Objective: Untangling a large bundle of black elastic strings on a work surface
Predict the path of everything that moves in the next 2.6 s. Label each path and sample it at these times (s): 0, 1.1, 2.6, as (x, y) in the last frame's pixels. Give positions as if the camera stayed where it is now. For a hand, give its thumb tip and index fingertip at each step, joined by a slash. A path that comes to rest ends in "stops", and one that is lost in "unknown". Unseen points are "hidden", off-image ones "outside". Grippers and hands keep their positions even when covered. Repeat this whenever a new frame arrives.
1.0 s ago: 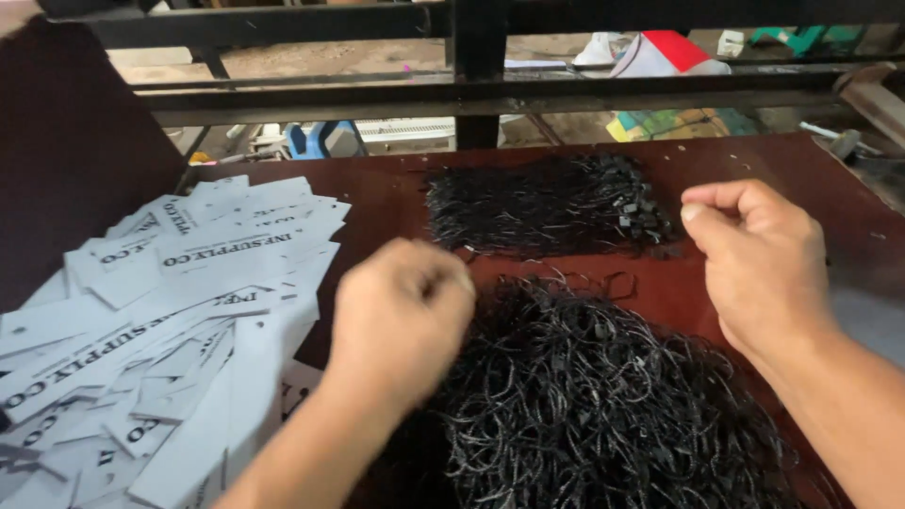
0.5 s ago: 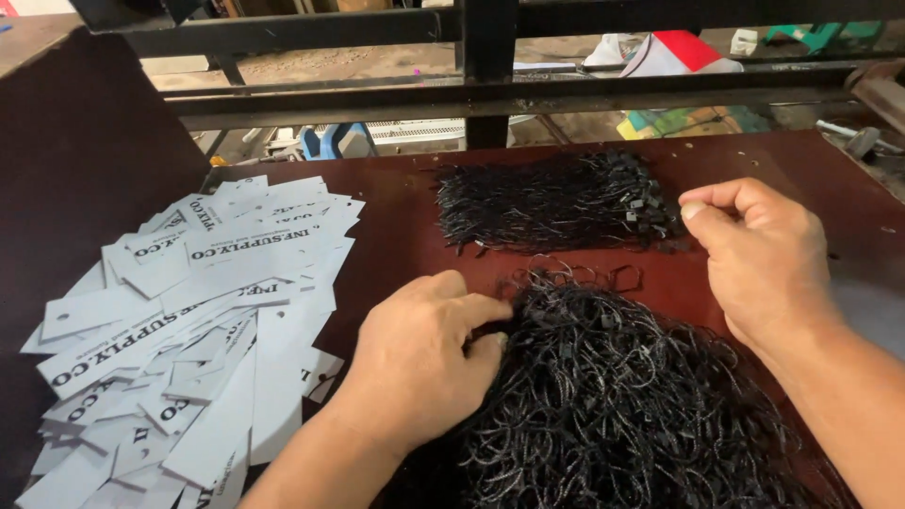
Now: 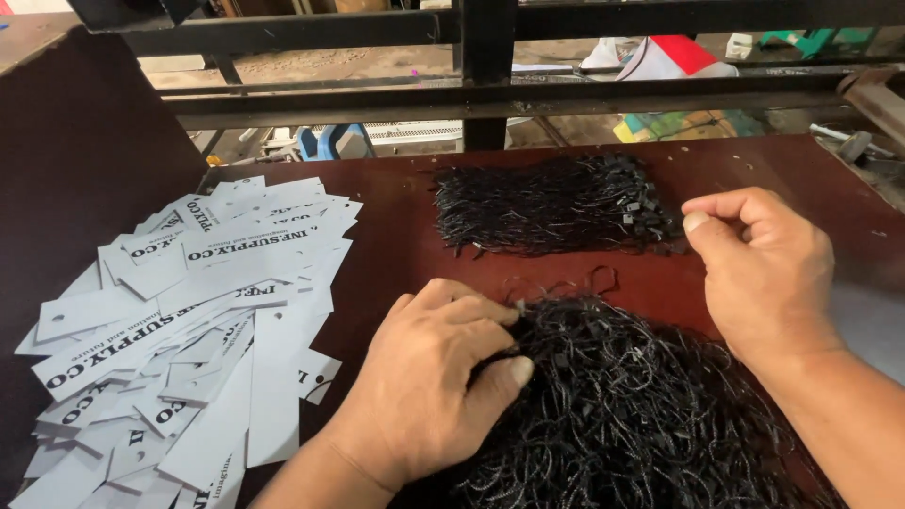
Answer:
tangled bundle of black elastic strings: (622, 410) (590, 424) (661, 428)
left hand: (528, 365)/(511, 359) (492, 324)/(506, 310) (600, 374)/(592, 296)
right hand: (699, 221)/(685, 217) (520, 316)/(500, 309) (595, 310)/(602, 311)

